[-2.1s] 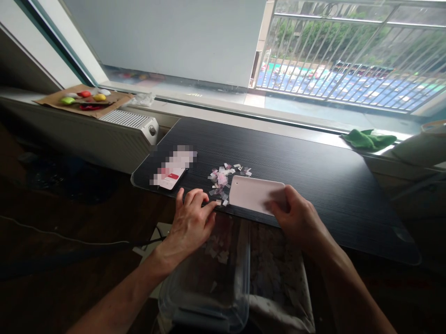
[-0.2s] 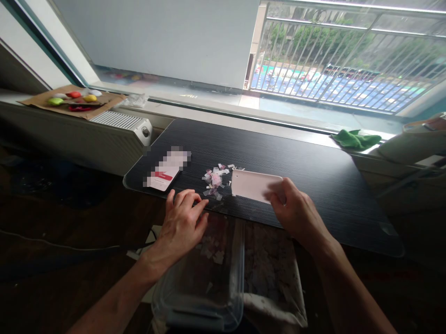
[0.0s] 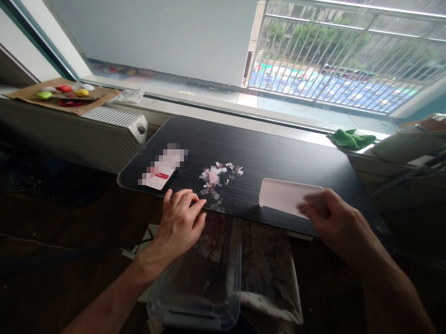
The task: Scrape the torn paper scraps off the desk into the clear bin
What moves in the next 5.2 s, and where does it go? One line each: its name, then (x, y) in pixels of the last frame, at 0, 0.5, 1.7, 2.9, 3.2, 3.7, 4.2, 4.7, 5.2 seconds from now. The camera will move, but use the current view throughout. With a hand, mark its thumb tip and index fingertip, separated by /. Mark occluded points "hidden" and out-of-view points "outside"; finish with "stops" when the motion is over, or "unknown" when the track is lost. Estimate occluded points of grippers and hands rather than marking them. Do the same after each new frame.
pale pink plastic scraper: (290, 198) (283, 193) (245, 183) (236, 188) (241, 199) (252, 198) (260, 198) (265, 196) (266, 195)
left hand: (202, 211)/(207, 203) (202, 212)/(207, 203) (198, 211)/(203, 202) (203, 205)/(208, 197) (202, 216)/(209, 212) (195, 219)/(203, 213) (203, 217)/(210, 211) (220, 211)/(224, 211) (222, 209)/(222, 216)
right hand: (299, 204)/(304, 202) (293, 199)/(294, 195) (254, 193)/(256, 189) (247, 194)/(248, 191) (252, 204)/(253, 200) (262, 207)/(263, 203) (267, 207)/(268, 203) (273, 203)/(275, 199) (273, 203)/(275, 198)

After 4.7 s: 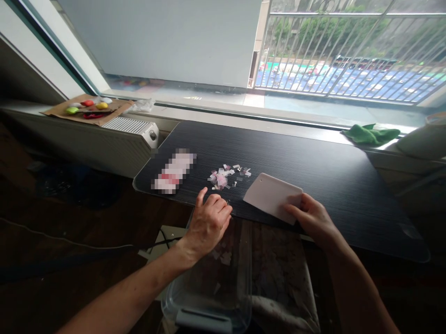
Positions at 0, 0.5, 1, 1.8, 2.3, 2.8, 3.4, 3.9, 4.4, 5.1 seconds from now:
pale pink plastic scraper: (274, 198) (275, 197) (273, 197) (264, 183) (267, 182) (268, 194) (274, 195) (273, 205) (274, 202) (258, 209)
left hand: (228, 214)/(232, 213) (230, 212)/(230, 218) (219, 236)/(225, 244) (214, 216)/(221, 211) (221, 203)/(227, 194) (224, 207)/(230, 202) (227, 212)/(232, 206) (225, 214)/(229, 209) (221, 217)/(228, 213) (221, 218)/(227, 215)
right hand: (283, 205)/(285, 201) (283, 205)/(284, 200) (283, 203)/(283, 200) (273, 190)/(276, 186) (277, 190)/(279, 189) (282, 201)/(284, 198) (282, 205)/(283, 202) (282, 213)/(283, 210) (281, 212)/(282, 209) (269, 219)/(270, 216)

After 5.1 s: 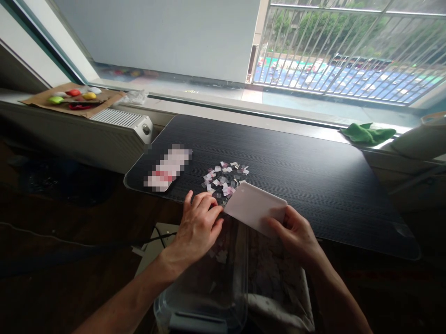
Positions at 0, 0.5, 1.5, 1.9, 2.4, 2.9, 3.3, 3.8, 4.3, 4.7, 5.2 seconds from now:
pale pink plastic scraper: (256, 208) (257, 207) (268, 199) (272, 204) (267, 203) (272, 192) (274, 192) (281, 191) (279, 189) (279, 197) (270, 191)
left hand: (217, 217)/(223, 213) (215, 219)/(222, 212) (219, 218)/(227, 210) (220, 218)/(228, 210) (210, 222)/(216, 217) (219, 208)/(225, 202) (227, 206)/(233, 200) (227, 208)/(232, 201) (229, 211)/(235, 202) (232, 213)/(237, 207) (230, 212)/(236, 206)
right hand: (266, 218)/(268, 215) (268, 219)/(270, 216) (280, 205)/(283, 202) (283, 213)/(284, 212) (274, 212)/(276, 210) (284, 203)/(287, 202) (287, 202)/(292, 204) (290, 202)/(293, 201) (291, 201)/(292, 199) (295, 208)/(297, 206) (284, 202)/(286, 200)

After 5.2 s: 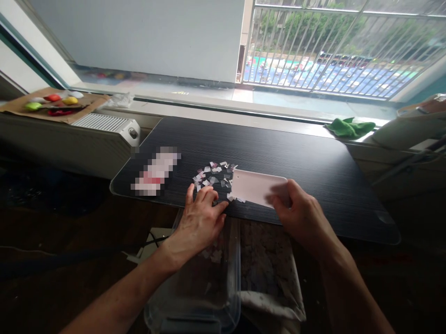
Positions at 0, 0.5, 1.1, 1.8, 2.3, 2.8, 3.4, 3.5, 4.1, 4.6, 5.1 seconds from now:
pale pink plastic scraper: (259, 188) (289, 197) (302, 199) (291, 205) (293, 199) (287, 207) (291, 187) (283, 183) (248, 197) (246, 205) (251, 209)
left hand: (221, 212)/(227, 205) (232, 214)/(237, 206) (245, 210)/(248, 203) (237, 217)/(244, 209) (236, 222)/(242, 214) (247, 231)/(253, 220) (214, 232)/(222, 221) (206, 229)/(214, 218) (203, 216)/(209, 206) (205, 217)/(211, 212) (209, 219)/(216, 213)
right hand: (272, 198)/(274, 196) (298, 209)/(304, 209) (312, 212)/(320, 217) (305, 214)/(309, 215) (304, 210)/(304, 206) (300, 216)/(301, 212) (299, 201)/(303, 199) (288, 194)/(294, 194) (256, 205)/(259, 204) (259, 211)/(261, 210) (262, 216)/(264, 215)

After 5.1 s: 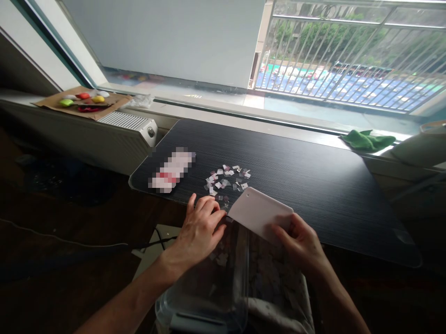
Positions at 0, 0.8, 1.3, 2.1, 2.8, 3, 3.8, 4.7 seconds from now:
pale pink plastic scraper: (261, 214) (256, 194) (248, 193) (245, 204) (242, 192) (238, 192) (278, 187) (263, 182)
left hand: (219, 221)/(227, 216) (210, 207)/(216, 200) (206, 208)/(212, 202) (203, 218)/(208, 210) (202, 215)/(206, 206) (203, 212)/(207, 203) (203, 224)/(210, 213) (203, 219)/(207, 206)
right hand: (274, 223)/(275, 222) (264, 202)/(266, 201) (257, 202)/(259, 199) (256, 212)/(257, 209) (253, 201)/(258, 202) (248, 201)/(252, 201) (283, 201)/(288, 199) (274, 195)/(277, 194)

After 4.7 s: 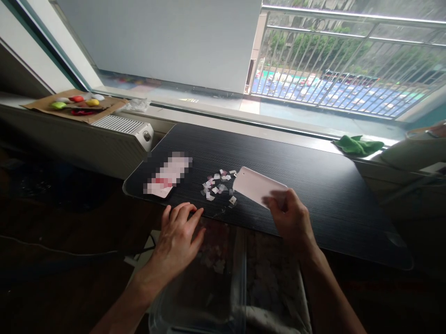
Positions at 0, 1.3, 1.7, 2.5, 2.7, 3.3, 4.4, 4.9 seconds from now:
pale pink plastic scraper: (260, 187) (297, 208) (298, 209) (311, 220) (313, 224) (300, 216) (265, 211) (256, 209)
left hand: (199, 226)/(204, 212) (231, 232)/(236, 218) (269, 231)/(265, 215) (263, 234)/(262, 218) (249, 226)/(247, 213) (224, 227)/(227, 212) (207, 232)/(211, 217) (205, 234)/(209, 220)
right hand: (271, 200)/(274, 200) (308, 220)/(314, 222) (309, 221)/(317, 226) (323, 232)/(329, 234) (328, 236)/(332, 235) (313, 226)/(313, 221) (275, 219)/(277, 218) (269, 216)/(269, 213)

